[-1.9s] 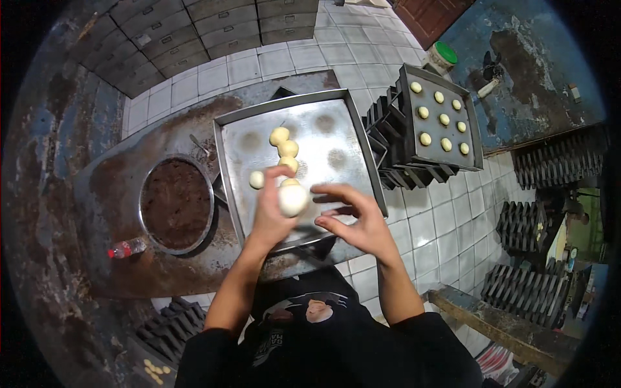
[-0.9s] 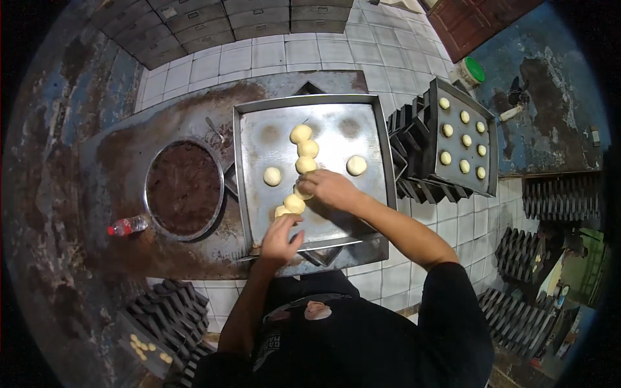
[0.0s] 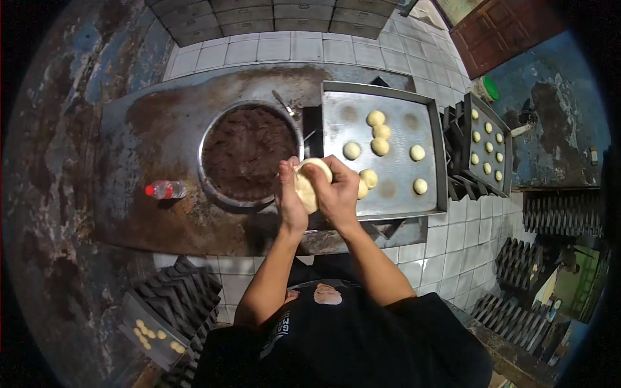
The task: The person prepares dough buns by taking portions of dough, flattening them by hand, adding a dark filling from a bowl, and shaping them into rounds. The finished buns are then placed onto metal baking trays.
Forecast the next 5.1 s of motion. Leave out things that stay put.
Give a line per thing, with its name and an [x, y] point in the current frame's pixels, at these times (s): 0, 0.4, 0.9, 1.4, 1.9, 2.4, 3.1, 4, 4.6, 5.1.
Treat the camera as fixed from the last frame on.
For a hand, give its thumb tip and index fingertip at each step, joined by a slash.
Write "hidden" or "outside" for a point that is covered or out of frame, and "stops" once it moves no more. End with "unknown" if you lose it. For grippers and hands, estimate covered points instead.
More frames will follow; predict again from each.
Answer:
pale dough ball: [310, 184] [267, 223] [210, 230] [211, 230] [217, 224] [221, 215] [244, 226] [308, 207] [399, 181] [401, 189]
metal spoon: hidden hidden [280, 210] [267, 190] [245, 201] [276, 225] hidden [299, 238] stops
left hand: [278, 164]/[300, 169] [269, 228]/[259, 207] [216, 230]/[213, 220] [219, 232]/[213, 220] [226, 229]/[217, 217] [232, 221]/[225, 210] [244, 236]/[250, 218] [304, 200]/[306, 190] [429, 185]/[420, 160] [406, 195]/[403, 168]
right hand: [306, 168]/[307, 169] [257, 195]/[261, 195] [288, 219]/[277, 210] [274, 190]/[272, 187] [259, 202]/[248, 198] [289, 241]/[281, 226] [247, 230]/[244, 214] [311, 221]/[306, 187] [404, 180]/[398, 173] [410, 194]/[410, 176]

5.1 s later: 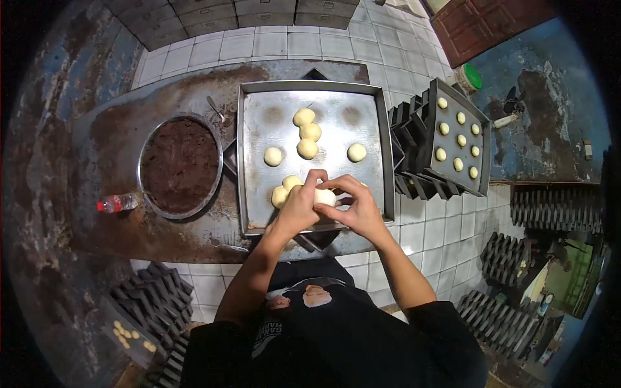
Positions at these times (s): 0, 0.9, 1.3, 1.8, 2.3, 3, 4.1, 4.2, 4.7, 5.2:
pale dough ball: [292, 184] [294, 186] [268, 198] [172, 220] [180, 240] [146, 239] [151, 219] [159, 222] [156, 238] [162, 239]
metal spoon: [235, 247] [235, 247] [235, 247] [235, 247] [235, 247] [183, 155] [207, 224] [221, 232] [203, 245] [170, 269]
left hand: [329, 206]/[322, 176] [294, 209]/[293, 206] [244, 182]/[265, 192] [145, 201]/[162, 202] [184, 249]/[170, 227] [147, 239]/[147, 236] [159, 226]/[156, 215] [164, 231]/[163, 220] [159, 256]/[165, 233] [157, 232]/[171, 224]
right hand: [323, 208]/[325, 187] [305, 196]/[295, 186] [267, 211]/[267, 197] [160, 196]/[165, 200] [176, 216]/[186, 215] [194, 157]/[191, 149] [216, 239]/[207, 227] [226, 240]/[226, 228] [154, 243]/[154, 231] [154, 257]/[145, 230]

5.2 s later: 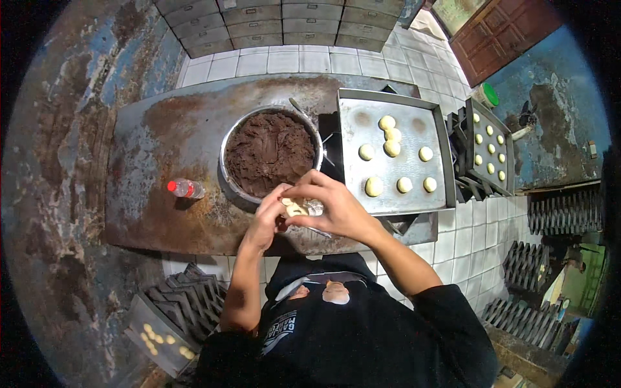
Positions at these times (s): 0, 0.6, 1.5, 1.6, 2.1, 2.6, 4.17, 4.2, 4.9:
pale dough ball: [296, 208] [385, 184] [444, 191] [431, 196] [401, 189] [423, 129] stops
pale dough ball: [374, 186] [374, 186] [374, 186] [374, 186] [374, 186] [374, 186] [329, 171] [323, 172] [284, 192]
left hand: [287, 203]/[300, 196] [377, 184]/[377, 174] [464, 190]/[448, 155] [445, 192]/[431, 161] [399, 189]/[390, 175] [380, 180]/[357, 144] [305, 158]/[314, 160] [291, 157]/[306, 157] [257, 170]/[266, 176]
right hand: [298, 222]/[291, 193] [387, 192]/[382, 170] [439, 193]/[430, 172] [427, 199]/[419, 182] [406, 197]/[402, 178] [419, 134]/[419, 125] [327, 169]/[327, 164] [322, 166]/[322, 162] [284, 165]/[282, 177]

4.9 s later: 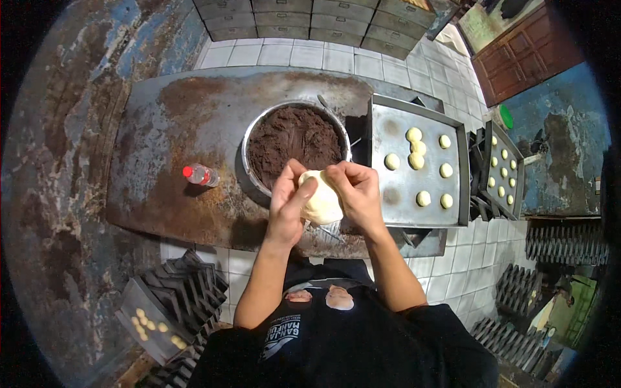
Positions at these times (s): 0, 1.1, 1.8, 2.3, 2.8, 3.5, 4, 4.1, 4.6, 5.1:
pale dough ball: [320, 197] [240, 228] [261, 220] [280, 206] [289, 233] [312, 229] [383, 222] [391, 219] [453, 224] [475, 223]
metal spoon: [328, 233] [317, 158] [292, 192] [321, 225] hidden hidden hidden hidden hidden hidden
left hand: [298, 171]/[306, 178] [255, 230]/[250, 224] [276, 222]/[268, 214] [283, 210]/[280, 200] [293, 244]/[297, 218] [322, 259]/[304, 196] [371, 224]/[369, 205] [379, 218]/[380, 206] [418, 220]/[415, 208] [442, 215]/[435, 205]
right hand: [326, 169]/[321, 181] [324, 167]/[320, 154] [308, 199]/[294, 189] [329, 232]/[327, 220] [299, 238]/[295, 216] [307, 246]/[317, 208] [388, 225]/[382, 202] [398, 241]/[403, 196] [438, 238]/[439, 204] [459, 229]/[455, 209]

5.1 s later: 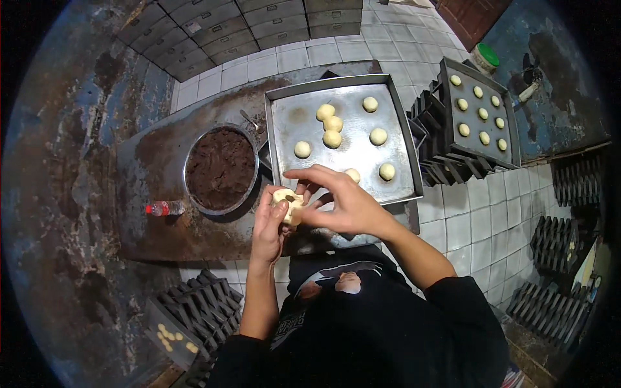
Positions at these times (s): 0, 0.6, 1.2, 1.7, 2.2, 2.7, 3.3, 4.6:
pale dough ball: [287, 205] [289, 197] [290, 185] [292, 174] [480, 347] [224, 226] hidden [245, 231]
left hand: [287, 200]/[289, 190] [290, 195]/[291, 173] [293, 174]/[283, 162] [291, 180]/[287, 154] [469, 347]/[486, 337] [229, 243]/[231, 214] [190, 381]/[188, 377] [247, 230]/[256, 211]
right hand: [298, 214]/[294, 190] [309, 209]/[306, 159] [306, 182]/[299, 177] [439, 148]/[434, 125] outside [447, 241]/[447, 234] outside [253, 248]/[240, 215]

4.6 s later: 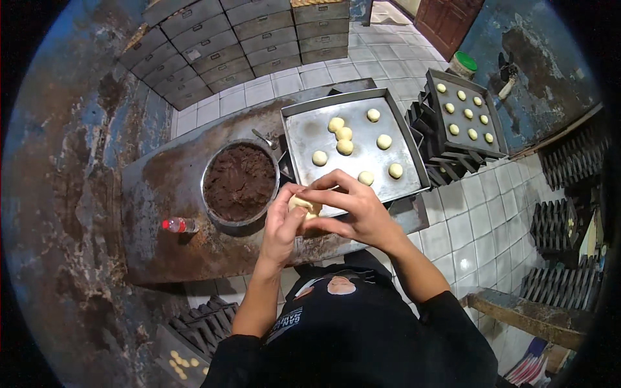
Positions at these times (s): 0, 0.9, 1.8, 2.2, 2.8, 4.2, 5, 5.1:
pale dough ball: [305, 207] [412, 160] [329, 189] stops
pale dough ball: [344, 147] [344, 147] [344, 147] [342, 149] [311, 187] [221, 266] [235, 240] [234, 237]
metal spoon: hidden hidden [285, 234] [285, 234] [285, 234] [256, 209] [220, 232] [230, 232]
left hand: [304, 208]/[308, 193] [431, 163]/[414, 123] [323, 228]/[289, 212] [317, 250]/[291, 240] [283, 175]/[297, 179] [221, 263]/[217, 258] [232, 239]/[222, 232] [230, 238]/[221, 230]
right hand: [314, 220]/[305, 187] [399, 167]/[395, 165] [329, 203]/[317, 184] [338, 158]/[335, 151] [312, 194]/[308, 181] [272, 207]/[268, 201] [245, 231]/[229, 228] [257, 237]/[239, 231]

